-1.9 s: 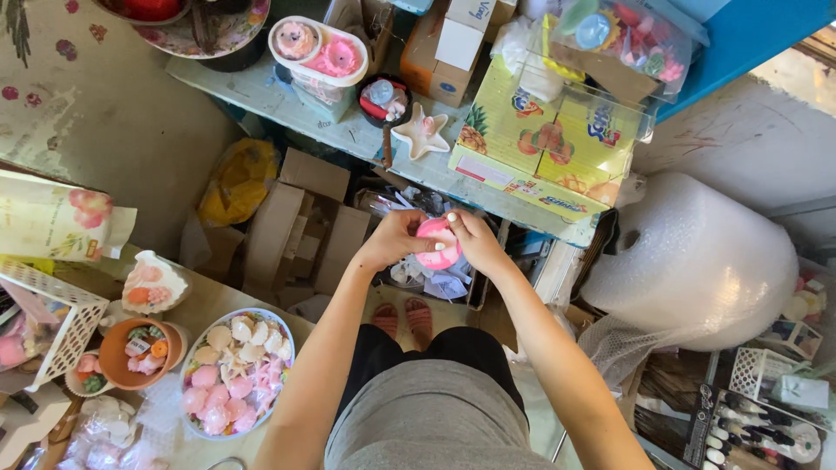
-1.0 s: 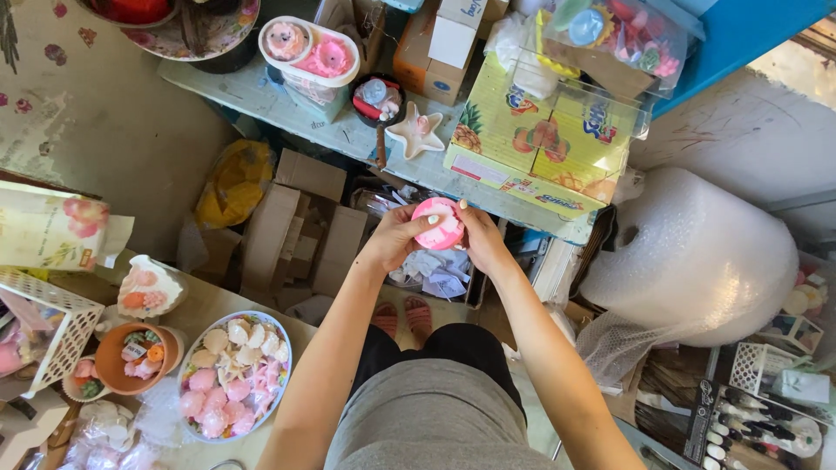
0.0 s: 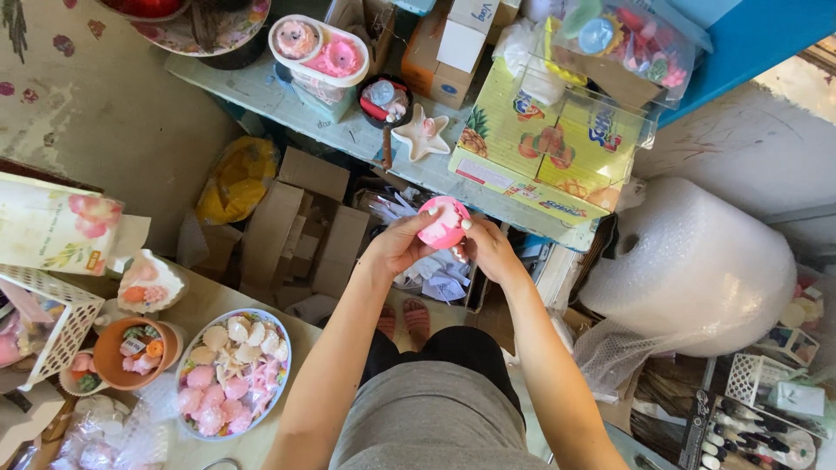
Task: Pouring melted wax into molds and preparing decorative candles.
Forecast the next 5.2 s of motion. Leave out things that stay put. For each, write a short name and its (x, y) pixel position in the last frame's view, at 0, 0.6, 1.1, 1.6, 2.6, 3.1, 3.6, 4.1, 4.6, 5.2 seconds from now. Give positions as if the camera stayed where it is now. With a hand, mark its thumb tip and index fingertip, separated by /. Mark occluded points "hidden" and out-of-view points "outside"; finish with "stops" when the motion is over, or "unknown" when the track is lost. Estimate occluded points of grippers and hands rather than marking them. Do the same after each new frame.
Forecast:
right hand: (464, 224)/(453, 236) (459, 235)/(451, 238) (465, 224)/(460, 222) (455, 212)/(452, 221) (470, 209)/(461, 215) (471, 223)/(461, 229) (468, 221)/(458, 227) (460, 234)/(454, 236) (464, 237)/(456, 234) (478, 208)/(464, 201)

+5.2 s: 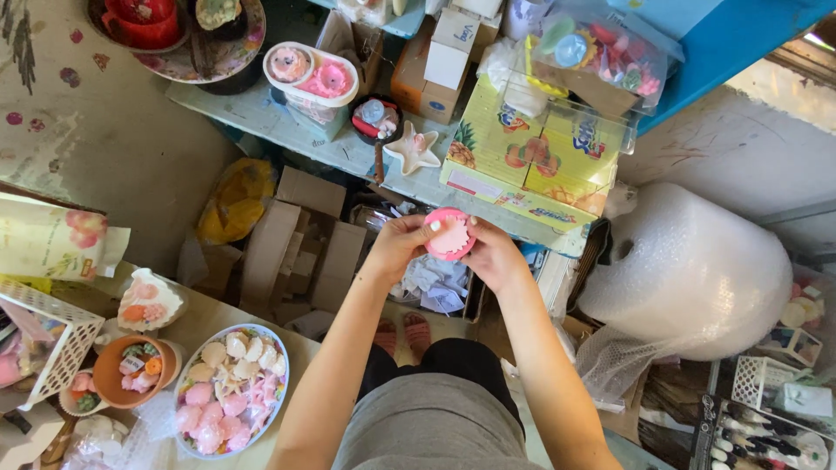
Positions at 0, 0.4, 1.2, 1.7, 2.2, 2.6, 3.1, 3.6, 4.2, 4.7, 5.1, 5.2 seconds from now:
bright pink silicone flower mold: (449, 234) (449, 236) (446, 224) (445, 225) (443, 241) (445, 244) (432, 248) (439, 234) (445, 226) (443, 222) (433, 237) (448, 242)
pale pink wax daisy candle: (449, 235) (449, 235) (443, 223) (445, 223) (449, 239) (450, 242) (443, 245) (449, 229) (494, 211) (471, 256) stops
left hand: (436, 223)/(440, 225) (424, 216)/(440, 222) (418, 207)/(437, 208) (420, 208)/(437, 214) (430, 214)/(441, 228) (431, 217)/(437, 232) (423, 212)/(434, 231) (428, 227)/(435, 215) (428, 227)/(430, 217) (423, 223)/(430, 210) (413, 217)/(441, 213) (405, 220)/(432, 214)
right hand: (474, 220)/(460, 213) (475, 223)/(454, 220) (470, 228)/(459, 211) (460, 240)/(461, 205) (463, 260)/(448, 215) (454, 268)/(450, 218) (453, 267)/(431, 224) (447, 248)/(443, 209) (508, 199)/(494, 194) (459, 236)/(458, 229) (448, 256)/(453, 244) (459, 250)/(467, 240)

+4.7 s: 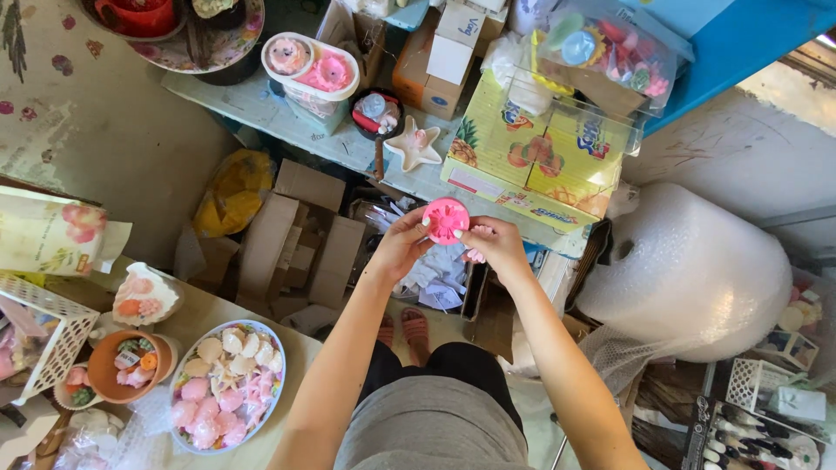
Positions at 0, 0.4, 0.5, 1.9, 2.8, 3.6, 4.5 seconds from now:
bright pink silicone flower mold: (445, 221) (437, 236) (451, 240) (492, 195) (506, 187) (466, 227) (490, 208)
pale pink wax daisy candle: (474, 255) (477, 259) (478, 260) (498, 247) (523, 245) hidden (504, 282)
left hand: (426, 222)/(434, 209) (417, 217)/(446, 213) (410, 220)/(437, 215) (400, 218)/(398, 215) (383, 192)/(418, 181) (399, 188)/(437, 183) (376, 195)/(370, 186)
right hand: (461, 234)/(461, 228) (450, 255)/(456, 242) (462, 248)/(469, 238) (499, 216)/(501, 207) (485, 218)/(498, 215) (487, 234)/(496, 225) (506, 233)/(503, 226)

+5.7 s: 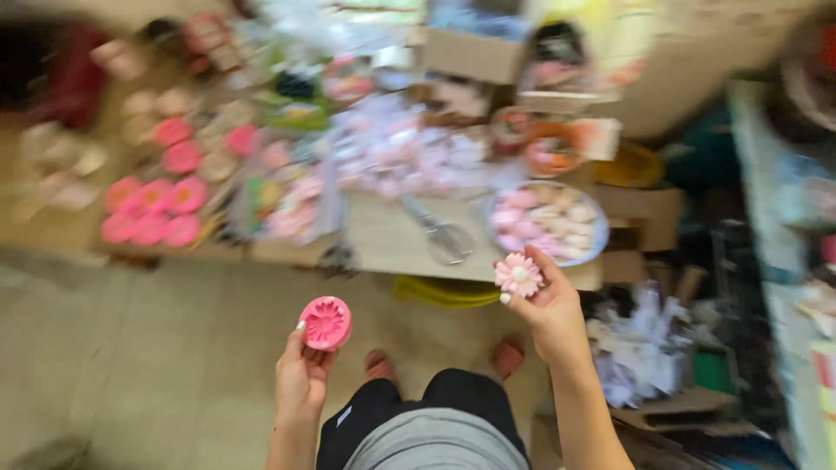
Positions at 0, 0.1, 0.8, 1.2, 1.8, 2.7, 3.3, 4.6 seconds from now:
bright pink silicone flower mold: (325, 322) (293, 333) (67, 395) (65, 369) (84, 356) (45, 335) outside (130, 202)
pale pink wax daisy candle: (519, 274) (476, 284) (261, 256) (228, 254) stops
left hand: (296, 332)/(309, 327) (268, 340)/(282, 333) (59, 409)/(87, 391) (66, 382)/(93, 368) (90, 364)/(112, 358) (61, 357)/(78, 347) (10, 265)/(40, 250) (144, 209)/(160, 209)
right hand: (507, 298)/(526, 247) (477, 302)/(498, 256) (306, 266)/(325, 239) (306, 344)/(307, 339) (231, 289)/(236, 291) (147, 264)/(141, 259) (20, 254)/(17, 229) (162, 198)/(171, 192)

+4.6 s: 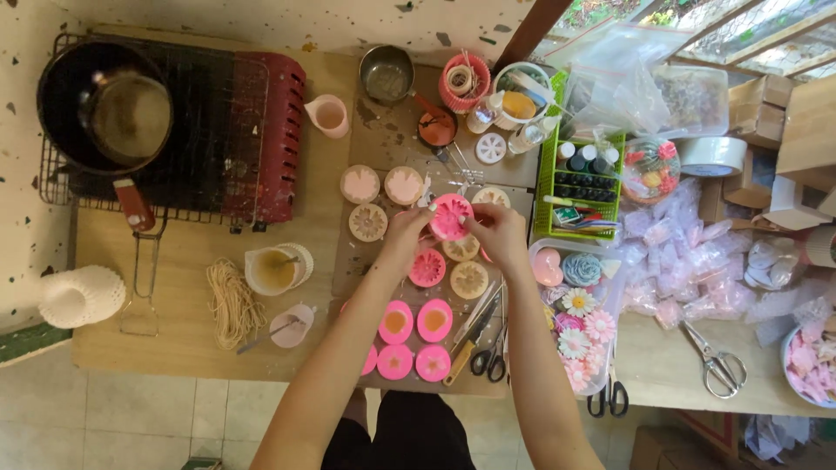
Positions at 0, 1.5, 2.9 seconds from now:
bright pink silicone flower mold: (451, 217) (434, 186) (456, 280)
beige silicone mold filled with pale pink wax: (404, 185) (404, 185) (447, 394)
left hand: (429, 208)/(438, 211) (420, 253)/(423, 251) (453, 451)/(467, 401)
right hand: (466, 215)/(470, 206) (416, 195)/(429, 167) (493, 381)/(470, 368)

